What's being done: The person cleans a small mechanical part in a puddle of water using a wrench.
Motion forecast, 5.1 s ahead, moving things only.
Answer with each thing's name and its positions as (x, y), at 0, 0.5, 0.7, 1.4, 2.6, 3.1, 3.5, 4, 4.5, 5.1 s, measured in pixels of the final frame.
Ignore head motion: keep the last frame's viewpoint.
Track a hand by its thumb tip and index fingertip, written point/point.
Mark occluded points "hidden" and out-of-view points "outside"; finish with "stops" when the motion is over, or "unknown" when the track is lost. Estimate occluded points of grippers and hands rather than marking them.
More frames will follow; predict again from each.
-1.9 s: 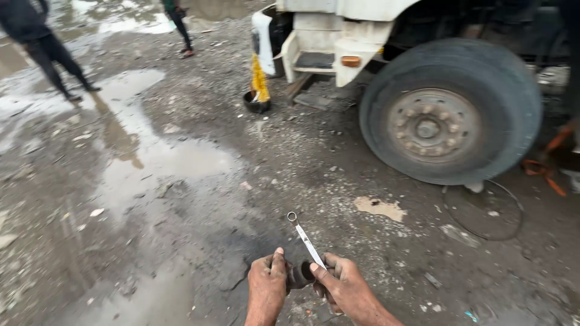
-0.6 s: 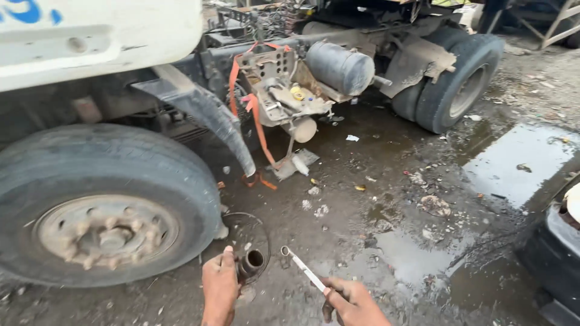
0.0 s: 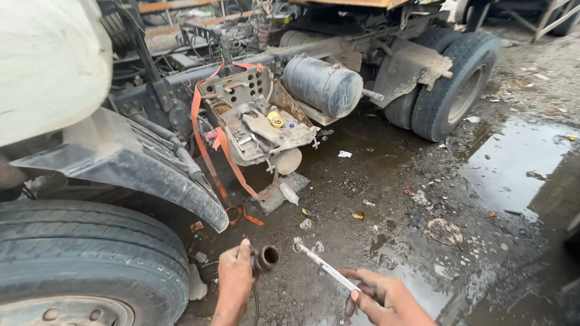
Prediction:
silver ring wrench: (333, 271) (327, 195) (326, 173) (344, 121) (351, 72) (357, 72) (350, 77) (350, 83) (348, 79) (346, 76)
small dark cylindrical metal part: (263, 260) (303, 197) (309, 175) (331, 126) (333, 84) (328, 86) (328, 85) stops
left hand: (247, 243)/(258, 262) (291, 174)/(293, 192) (300, 156)/(301, 173) (326, 110)/(325, 124) (327, 73)/(327, 84) (321, 76)/(324, 86) (321, 78)/(324, 86) (320, 76)/(324, 85) (321, 77)/(323, 86) (326, 72)/(329, 82)
right hand: (355, 297)/(342, 278) (337, 201)/(324, 195) (331, 174)/(322, 177) (347, 121)/(341, 123) (362, 74)/(352, 72) (367, 76)/(360, 73) (360, 83)/(356, 79) (359, 87)/(356, 86) (356, 85)/(352, 83) (350, 77)/(345, 79)

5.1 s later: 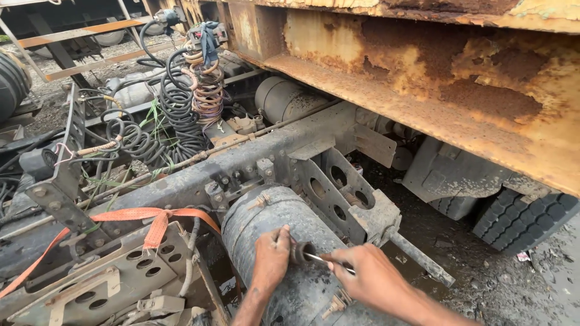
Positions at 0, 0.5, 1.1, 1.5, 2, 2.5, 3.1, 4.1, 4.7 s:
silver ring wrench: (327, 262) (332, 257) (333, 258) (325, 250) (317, 252) (318, 256) (323, 250) (322, 255) (314, 249)
small dark cylindrical metal part: (300, 253) (297, 256) (296, 253) (292, 239) (292, 244) (291, 246) (294, 244) stops
left hand: (288, 228)/(294, 247) (285, 229)/(287, 248) (286, 224)/(288, 242) (284, 212)/(284, 227) (288, 214)/(283, 228) (285, 214)/(282, 227) (286, 215)/(284, 225) stops
right hand: (336, 272)/(325, 267) (345, 268)/(343, 270) (351, 265)/(341, 265) (343, 261)/(331, 250) (350, 254)/(334, 258) (349, 268)/(336, 261) (337, 257)/(324, 254) (336, 260)/(326, 257) (333, 261)/(322, 250)

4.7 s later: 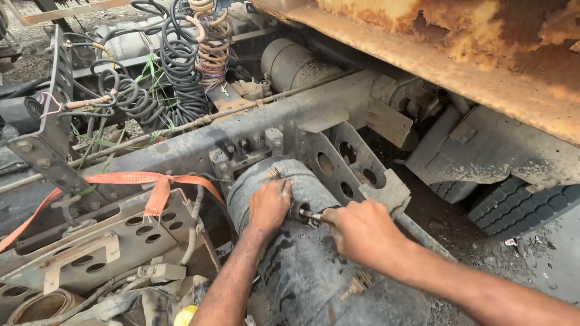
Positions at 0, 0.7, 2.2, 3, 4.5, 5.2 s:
silver ring wrench: (320, 217) (320, 219) (315, 215) (317, 211) (327, 216) (336, 222)
right hand: (339, 229)/(328, 219) (326, 225)/(320, 218) (324, 218)/(316, 211) (322, 220)/(318, 217) (336, 222)/(331, 219) (353, 233)/(345, 228)

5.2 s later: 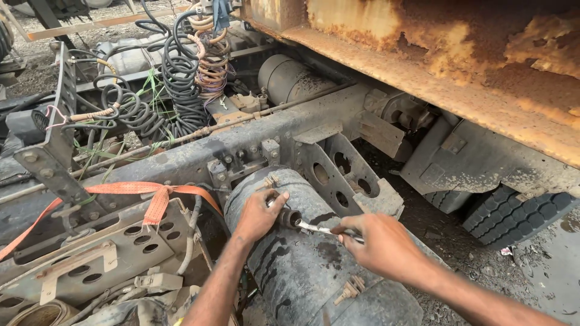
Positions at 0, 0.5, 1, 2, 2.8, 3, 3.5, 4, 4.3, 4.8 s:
silver ring wrench: (330, 231) (352, 240) (355, 242) (343, 235) (316, 227) (320, 230) (317, 225) (319, 222) (323, 229) (312, 222)
small dark cylindrical metal part: (286, 216) (291, 204) (302, 178) (296, 213) (295, 219) (296, 220) (296, 216) (296, 214) stops
left hand: (286, 195)/(278, 198) (293, 189)/(291, 182) (309, 189)/(308, 163) (294, 192)/(289, 191) (292, 196)/(287, 194) (292, 196)/(287, 195) (288, 194)/(283, 191) (288, 200)/(283, 193) stops
right hand: (346, 242)/(338, 237) (366, 255)/(362, 247) (363, 255)/(358, 246) (360, 255)/(351, 238) (326, 232)/(321, 226) (331, 236)/(323, 230) (325, 230)/(320, 228) (321, 229)/(317, 220) (336, 235)/(330, 230) (312, 225)/(310, 218)

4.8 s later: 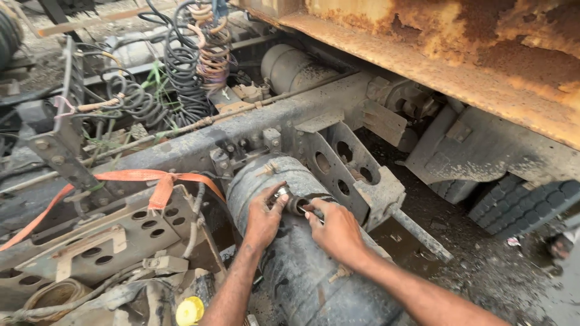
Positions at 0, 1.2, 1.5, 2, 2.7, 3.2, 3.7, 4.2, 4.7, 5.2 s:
silver ring wrench: (311, 214) (327, 223) (324, 217) (329, 222) (328, 215) (316, 202) (315, 201) (331, 205) (320, 200) (345, 218)
left hand: (286, 196)/(284, 182) (292, 193)/(289, 186) (312, 210)/(283, 181) (301, 213)/(284, 177) (301, 207)/(290, 175) (298, 206)/(290, 177) (299, 206)/(289, 177) (297, 206)/(289, 177) (300, 210)/(291, 181) (297, 212)/(298, 182)
right hand: (311, 217)/(309, 210) (332, 231)/(330, 223) (325, 222)/(321, 215) (341, 229)/(335, 225) (334, 223)/(325, 213) (319, 207)/(320, 216) (325, 207)/(325, 217) (336, 211)/(343, 222) (327, 207)/(327, 216) (357, 230)/(362, 237)

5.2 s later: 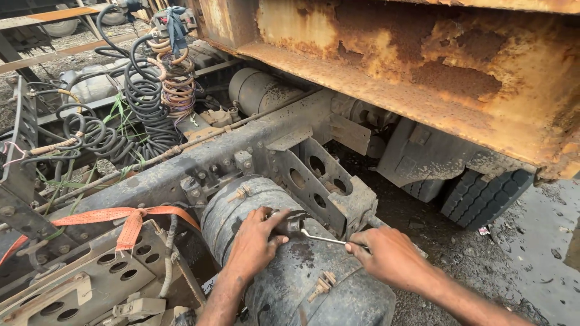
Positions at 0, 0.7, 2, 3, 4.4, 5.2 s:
silver ring wrench: (335, 241) (331, 245) (321, 250) (316, 241) (324, 243) (315, 235)
small dark cylindrical metal part: (287, 225) (274, 231) (281, 234) (287, 230) (283, 229) (283, 227)
left hand: (287, 241)/(285, 210) (284, 249)/(278, 218) (275, 239)/(269, 218) (276, 233)/(281, 214) stops
right hand: (349, 252)/(354, 258) (350, 261)/(349, 272) (336, 264)/(329, 252) (322, 248)/(315, 240) (331, 251)/(324, 245) (321, 242)/(312, 236)

